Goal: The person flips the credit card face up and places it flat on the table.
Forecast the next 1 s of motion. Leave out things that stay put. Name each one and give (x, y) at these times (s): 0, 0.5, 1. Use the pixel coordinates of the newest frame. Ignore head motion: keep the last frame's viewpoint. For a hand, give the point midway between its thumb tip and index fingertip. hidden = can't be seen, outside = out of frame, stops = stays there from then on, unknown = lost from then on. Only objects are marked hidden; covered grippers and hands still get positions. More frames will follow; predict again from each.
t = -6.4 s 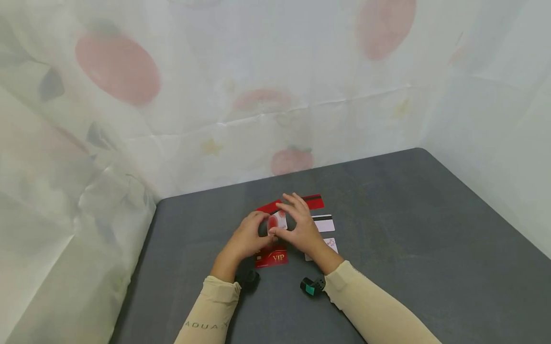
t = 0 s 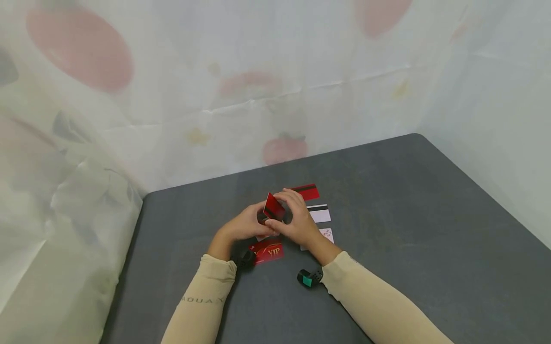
left hand: (273, 222) (270, 216) (260, 207)
right hand: (265, 210) (268, 204) (274, 197)

